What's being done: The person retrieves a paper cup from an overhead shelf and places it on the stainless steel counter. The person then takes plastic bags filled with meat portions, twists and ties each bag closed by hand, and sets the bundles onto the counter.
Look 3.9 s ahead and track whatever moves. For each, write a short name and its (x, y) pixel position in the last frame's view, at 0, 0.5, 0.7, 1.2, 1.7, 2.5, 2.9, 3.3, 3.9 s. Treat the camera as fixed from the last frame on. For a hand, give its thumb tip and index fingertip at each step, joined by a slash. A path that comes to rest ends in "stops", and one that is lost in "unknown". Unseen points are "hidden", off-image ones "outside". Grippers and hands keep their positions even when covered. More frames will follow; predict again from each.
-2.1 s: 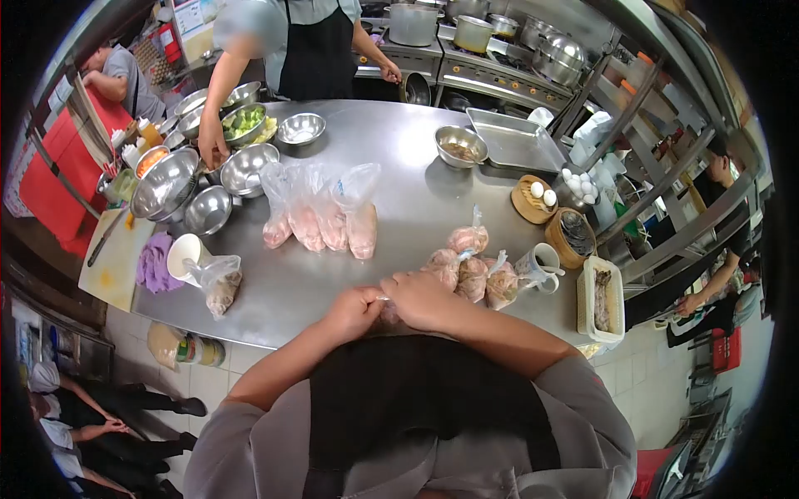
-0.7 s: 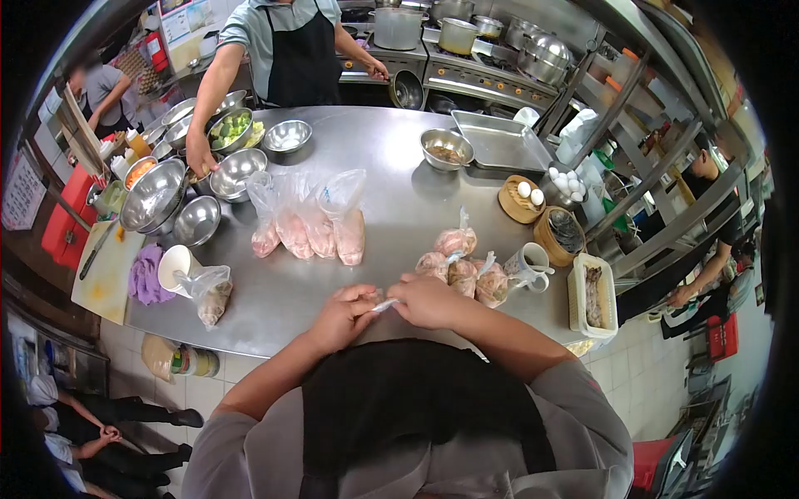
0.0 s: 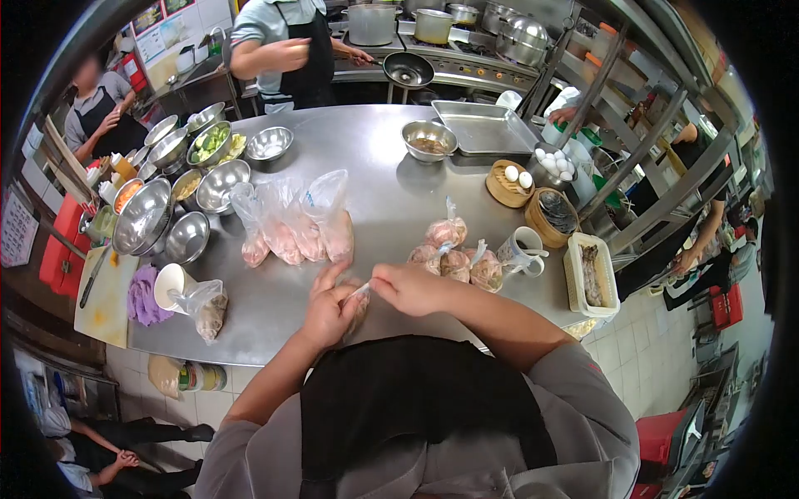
clear plastic bag of raw meat: (355, 306) (367, 313) (366, 314) (364, 315) (362, 316) (363, 316) (364, 314) (365, 318) (358, 322)
left hand: (357, 297)/(359, 290) (366, 298)/(370, 292) (369, 311)/(372, 301) (363, 312)/(361, 298) (357, 308)/(355, 300) (356, 301)/(362, 299) (357, 296)/(359, 296) (357, 304)/(362, 302) (355, 297)/(361, 295)
right hand: (372, 286)/(379, 285) (371, 305)/(375, 302) (374, 304)/(375, 299) (359, 308)/(363, 305) (360, 297)/(360, 302) (367, 294)/(366, 301) (362, 306)/(367, 301) (363, 305)/(367, 302) (370, 310)/(366, 303)

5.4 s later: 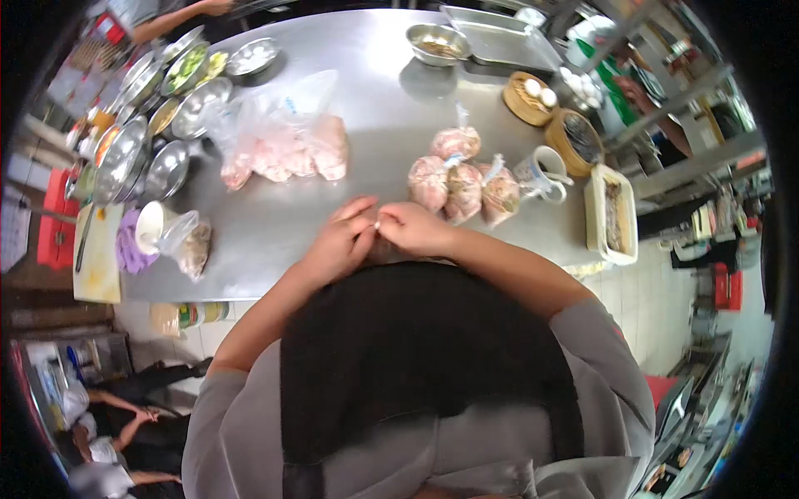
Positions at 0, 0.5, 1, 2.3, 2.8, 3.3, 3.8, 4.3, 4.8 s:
clear plastic bag of raw meat: (381, 246) (424, 147) hidden (399, 145) stops
clear plastic bag of raw meat: (328, 145) (327, 143) (370, 169) (362, 232) (367, 183) (354, 152) (357, 163) (290, 192) (308, 294)
left hand: (372, 231)/(378, 223) (321, 147)/(300, 128) (346, 168)/(355, 170) (366, 225)/(369, 209) (328, 157)/(346, 160) (306, 136)/(329, 127) (284, 146)/(306, 133) (284, 219)/(287, 225) (281, 311)/(277, 311)
right hand: (380, 225)/(384, 230) (429, 130)/(424, 144) (377, 186)/(382, 148) (383, 179)/(389, 178) (352, 218)/(357, 156) (366, 189)/(342, 136) (349, 229)/(305, 156) (337, 296)/(321, 272) (279, 299)/(268, 295)

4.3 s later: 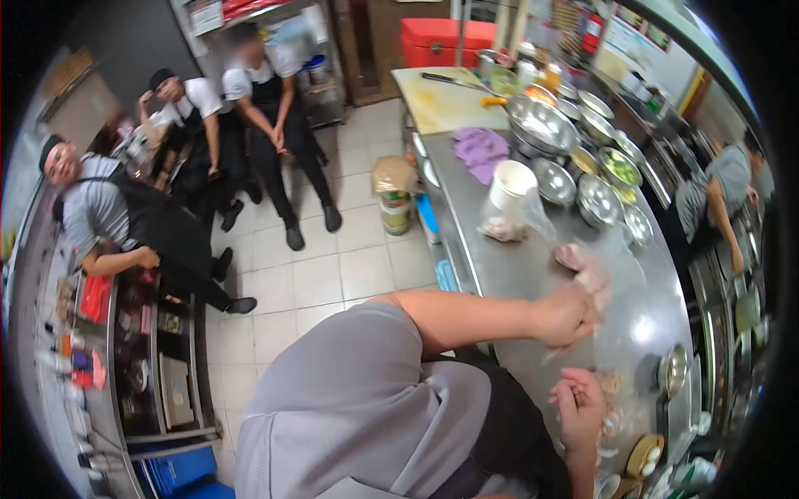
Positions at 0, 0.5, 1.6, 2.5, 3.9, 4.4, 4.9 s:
clear plastic bag of raw meat: (582, 318) (494, 347) (537, 361) (542, 369) (539, 364) (532, 364) (532, 362)
left hand: (585, 330)/(579, 333) (505, 335)/(501, 330) (540, 358)/(550, 354) (555, 365)/(560, 360) (550, 359)/(556, 353) (547, 355)/(553, 351) (555, 348)/(556, 346)
right hand: (559, 390)/(564, 371) (519, 334)/(519, 323) (553, 369)/(552, 379) (568, 367)/(564, 376) (558, 357)/(558, 355) (557, 354)/(551, 357) (554, 355)/(556, 353)

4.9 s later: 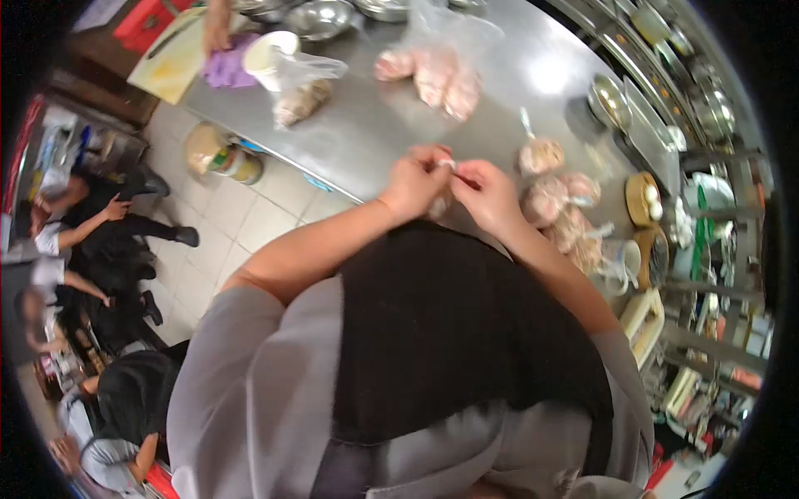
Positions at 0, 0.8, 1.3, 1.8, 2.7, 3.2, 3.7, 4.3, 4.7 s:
clear plastic bag of raw meat: (439, 200) (436, 201) (445, 205) (450, 210) (447, 215) (522, 181) (510, 176) stops
clear plastic bag of raw meat: (432, 76) (432, 76) (432, 76) (432, 76) (432, 76) (432, 76) (439, 68) (457, 146) (452, 169)
left hand: (448, 170)/(449, 166) (445, 164)/(452, 168) (453, 183)/(460, 165) (454, 186)/(458, 175) (461, 195)/(466, 188) (518, 170)/(528, 148) (481, 62)/(471, 63) (468, 123)/(467, 122) (432, 169)/(454, 112)
right hand: (453, 178)/(455, 173) (457, 181)/(459, 171) (463, 181)/(467, 176) (466, 180)/(470, 180) (467, 201)/(461, 210) (554, 187)/(543, 202) (524, 233)/(519, 243) (469, 203)/(491, 176) (475, 172)/(478, 160)

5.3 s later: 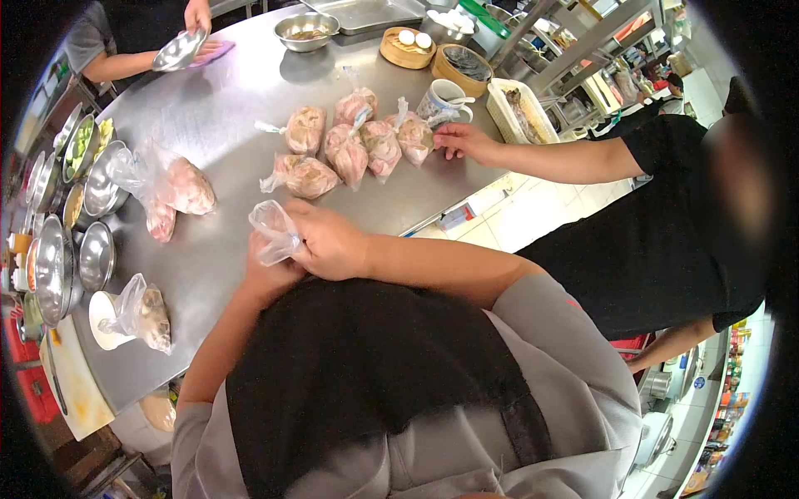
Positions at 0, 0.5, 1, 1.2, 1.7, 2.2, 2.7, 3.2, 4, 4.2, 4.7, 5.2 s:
clear plastic bag of raw meat: (277, 243) (273, 239) (300, 256) (283, 240) (257, 194) (288, 165) (291, 273) (284, 271) (263, 250) (263, 253) (267, 259) (277, 258)
left hand: (310, 253)/(300, 235) (314, 253)/(306, 235) (294, 242)/(298, 230) (263, 219)/(277, 218) (212, 171)/(238, 156) (219, 157)/(246, 135) (278, 252)/(283, 254) (261, 270)/(254, 267) (251, 244)/(258, 243) (253, 239)/(265, 226) (287, 253)/(285, 240) (277, 246)/(268, 229)
right hand: (286, 244)/(265, 229) (277, 238)/(266, 230) (312, 184)/(306, 195) (306, 237)/(300, 192) (281, 206)/(293, 144) (282, 232)/(272, 200) (287, 253)/(261, 242) (258, 270)/(265, 259) (275, 221)/(288, 214) (271, 232)/(286, 229) (283, 263)/(274, 256) (272, 249)/(278, 245)

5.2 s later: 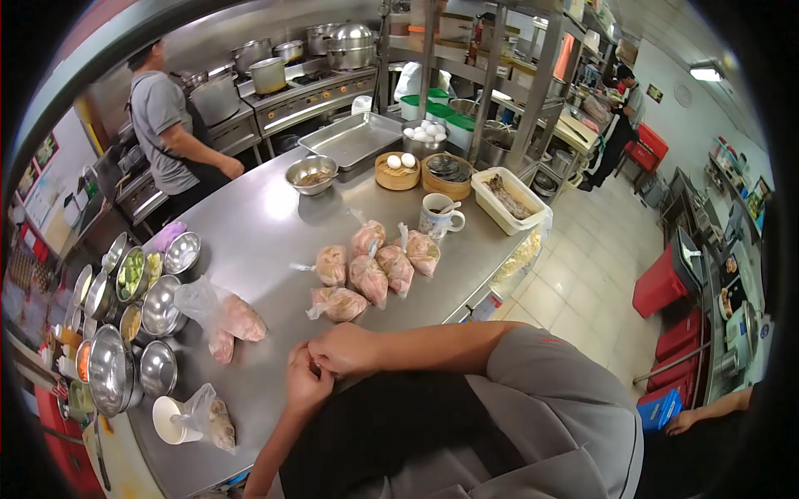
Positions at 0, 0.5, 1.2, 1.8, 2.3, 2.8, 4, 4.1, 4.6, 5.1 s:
clear plastic bag of raw meat: (326, 372) (329, 371) (319, 378) (313, 375) (320, 366) (323, 374) (291, 262) (303, 247) (344, 238) (309, 260)
left hand: (325, 360)/(316, 347) (320, 363)/(315, 359) (310, 357)/(311, 353) (307, 356)/(315, 350) (324, 360)/(315, 344) (324, 359)/(320, 354) (256, 357)/(248, 348) (249, 366)/(243, 359) (241, 362)/(237, 357) (225, 319)/(225, 317)
right hand: (321, 362)/(326, 359) (318, 353)/(322, 355) (316, 357)/(320, 353) (317, 356)/(315, 352) (322, 353)/(323, 348) (323, 351)/(320, 344) (298, 214)/(300, 230) (305, 204)/(308, 217) (344, 230)/(352, 225) (306, 334)/(306, 328)

